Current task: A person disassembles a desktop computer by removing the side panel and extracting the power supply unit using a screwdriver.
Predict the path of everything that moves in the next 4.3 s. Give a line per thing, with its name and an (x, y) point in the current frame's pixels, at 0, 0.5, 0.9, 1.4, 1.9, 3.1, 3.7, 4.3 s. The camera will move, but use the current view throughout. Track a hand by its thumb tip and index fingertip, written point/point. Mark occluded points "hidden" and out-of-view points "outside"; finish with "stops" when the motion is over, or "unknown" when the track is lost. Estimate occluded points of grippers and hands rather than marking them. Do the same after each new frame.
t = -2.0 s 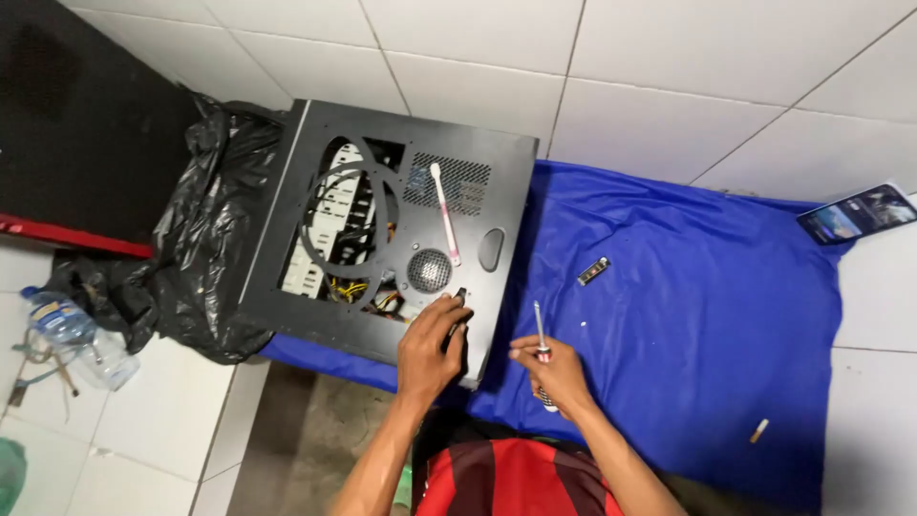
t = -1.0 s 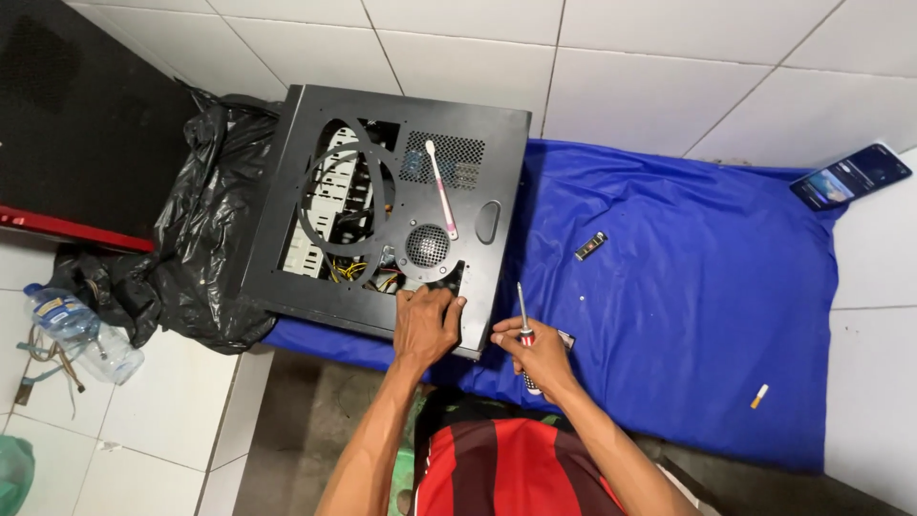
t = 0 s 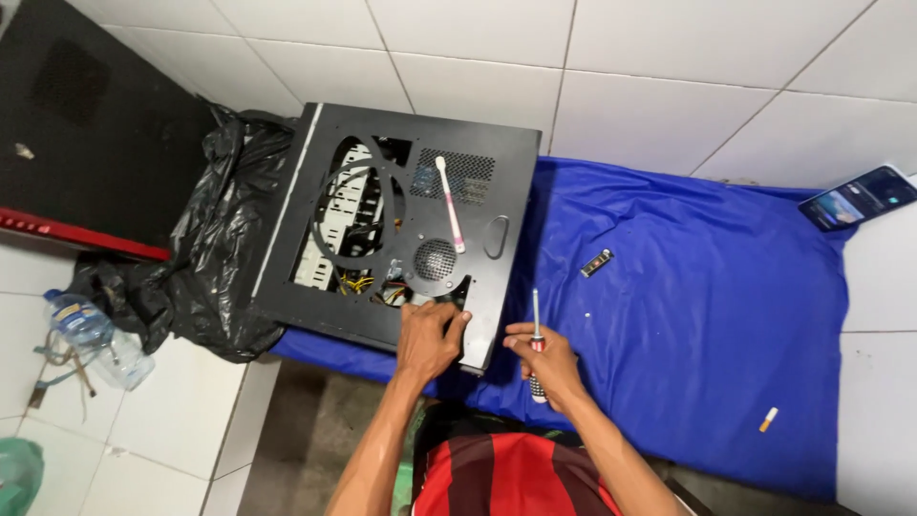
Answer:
black computer side panel: (405, 232) (406, 232) (405, 232) (400, 232) (392, 223) outside outside (117, 118)
red and white handled screwdriver: (537, 343) (526, 328) (524, 323) (521, 298) (454, 228) (472, 310) (298, 268) (382, 300)
pink and white toothbrush: (450, 205) (450, 205) (450, 205) (450, 205) (436, 192) (492, 265) (273, 247) (366, 267)
left hand: (470, 313)/(458, 330) (470, 314)/(457, 331) (469, 313)/(457, 330) (466, 312)/(458, 326) (461, 313)/(446, 325) outside outside (40, 224)/(91, 253)
right hand: (510, 342)/(509, 329) (504, 328)/(505, 325) (501, 329)/(503, 323) (501, 297)/(500, 288) (450, 231)/(460, 215) (468, 296)/(470, 289) (273, 276)/(275, 263) (360, 307)/(360, 303)

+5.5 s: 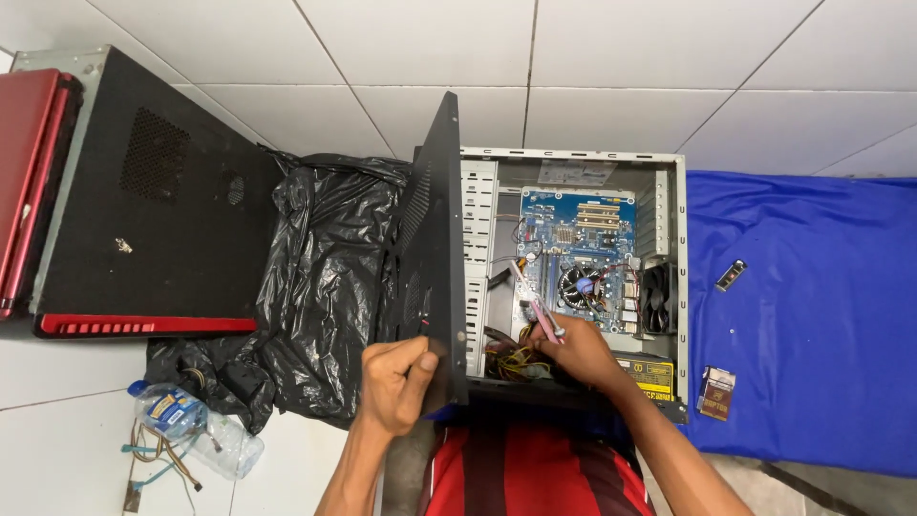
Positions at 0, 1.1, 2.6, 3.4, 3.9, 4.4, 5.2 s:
black computer side panel: (430, 258) (436, 257) (439, 262) (271, 211) (215, 189) (198, 250) (203, 210)
red and white handled screwdriver: (556, 330) (564, 326) (560, 321) (486, 334) (406, 315) (361, 329) (341, 332)
pink and white toothbrush: (534, 302) (545, 298) (546, 289) (456, 298) (376, 291) (328, 308) (307, 311)
left hand: (429, 357)/(405, 385) (445, 335)/(422, 376) (448, 338)/(422, 374) (154, 327)/(209, 364) (117, 283)/(170, 303) (110, 308)/(121, 329) (88, 231)/(75, 227)
right hand: (536, 342)/(534, 344) (546, 347)/(541, 339) (526, 337)/(533, 330) (460, 349)/(459, 345) (390, 341)/(384, 332) (344, 357)/(344, 352) (319, 356)/(318, 351)

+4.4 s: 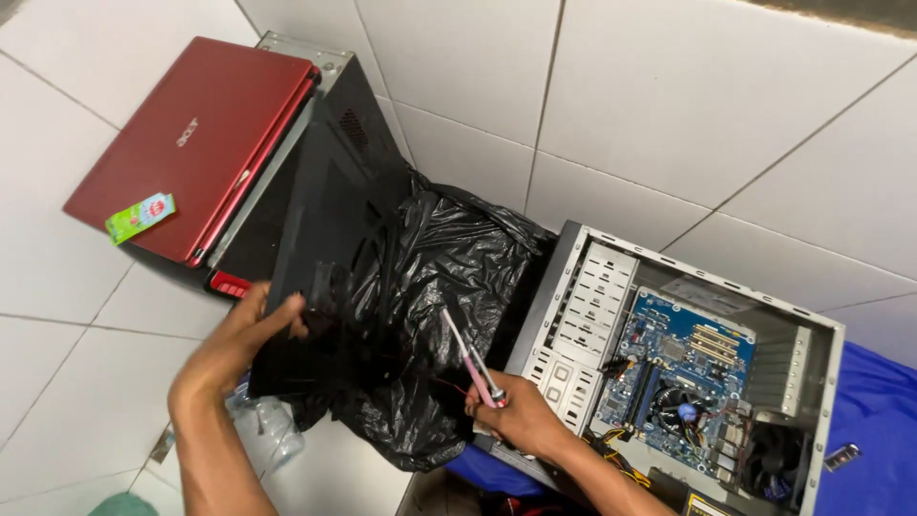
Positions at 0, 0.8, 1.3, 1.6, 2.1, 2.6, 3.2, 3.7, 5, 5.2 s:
black computer side panel: (337, 244) (347, 205) (338, 203) stops
red and white handled screwdriver: (494, 390) (480, 389) (466, 405) (550, 441) (694, 495) outside outside outside outside outside
pink and white toothbrush: (467, 357) (454, 355) (440, 370) (524, 392) (627, 423) (707, 454) (793, 480) (779, 496) (754, 412) (739, 367)
left hand: (298, 296)/(293, 316) (289, 210)/(277, 202) (276, 174)/(259, 170) (282, 190)/(270, 154) (658, 462)/(657, 446) (708, 497)/(733, 487) outside/(816, 504) outside/(775, 513) (769, 449)/(755, 425) (731, 388)/(729, 381)
right hand: (470, 412)/(471, 408) (453, 406)/(453, 400) (449, 421)/(438, 393) (525, 443)/(521, 416) (653, 490)/(660, 456) outside outside outside outside outside

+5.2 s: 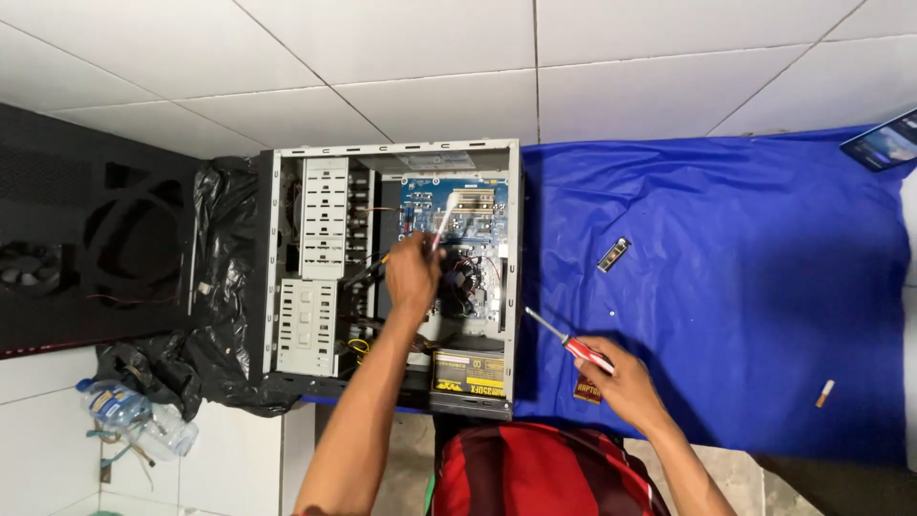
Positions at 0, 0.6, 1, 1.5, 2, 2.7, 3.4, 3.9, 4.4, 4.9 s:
red and white handled screwdriver: (575, 347) (574, 376) (573, 368) (573, 362) (572, 367) (593, 353) (537, 339) stops
left hand: (436, 249)/(433, 243) (471, 333)/(474, 320) (491, 377)/(496, 345) (489, 379)/(499, 353) stops
right hand: (580, 361)/(574, 343) (575, 385)/(570, 372) (576, 379)/(571, 363) (574, 362)/(579, 344) (581, 358)/(578, 360) (561, 364)/(570, 349) (518, 359)/(517, 354) (515, 357)/(518, 349) stops

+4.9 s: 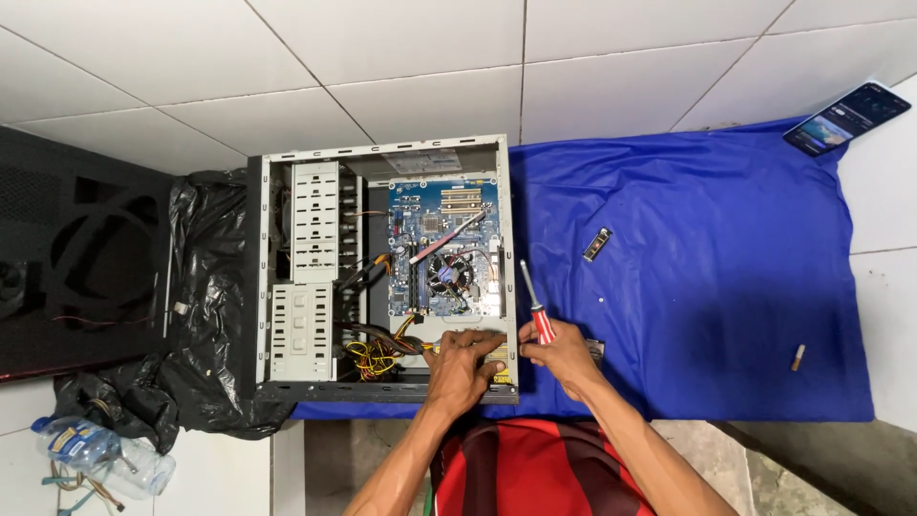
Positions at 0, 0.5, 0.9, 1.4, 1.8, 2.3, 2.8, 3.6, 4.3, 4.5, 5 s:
red and white handled screwdriver: (540, 321) (538, 324) (573, 307) (601, 305) (591, 332) hidden hidden hidden hidden hidden hidden
left hand: (502, 366)/(505, 341) (502, 367)/(504, 342) (501, 368)/(502, 341) (434, 342)/(433, 317) (399, 304)/(399, 298) (401, 300)/(395, 299) (400, 290)/(403, 284) (406, 305)/(410, 303) (405, 300)/(407, 296) (409, 306)/(411, 303) (374, 271)/(389, 290)
right hand: (516, 350)/(521, 336) (520, 351)/(522, 338) (559, 326)/(560, 318) (593, 313)/(604, 303) (588, 339)/(597, 327) (556, 345)/(555, 335) (394, 283)/(391, 274) (363, 263)/(372, 262) (370, 239)/(368, 268) (379, 252)/(384, 266) (361, 249)/(383, 232)

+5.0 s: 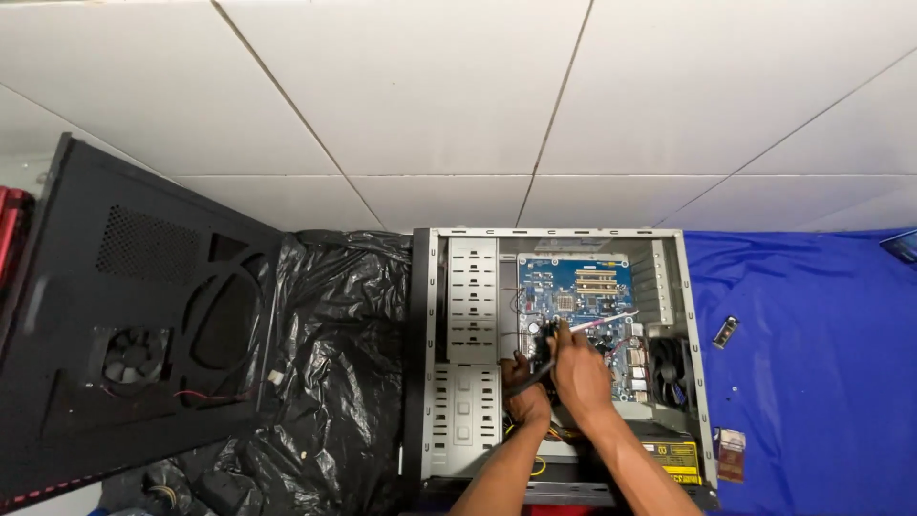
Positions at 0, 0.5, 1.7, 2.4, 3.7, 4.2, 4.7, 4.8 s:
black and yellow power supply unit with cables: (659, 460) (659, 460) (643, 463) (621, 452) (678, 439) (875, 470) outside outside
left hand: (515, 352)/(527, 372) (548, 448)/(538, 446) (625, 470)/(612, 439) (603, 439)/(591, 422) (535, 447)/(536, 414) (634, 447)/(591, 381) outside/(901, 349) outside/(907, 349)
right hand: (552, 339)/(563, 320) (564, 437)/(577, 405) (728, 438)/(708, 447) (719, 474)/(694, 430) outside/(683, 412) unknown

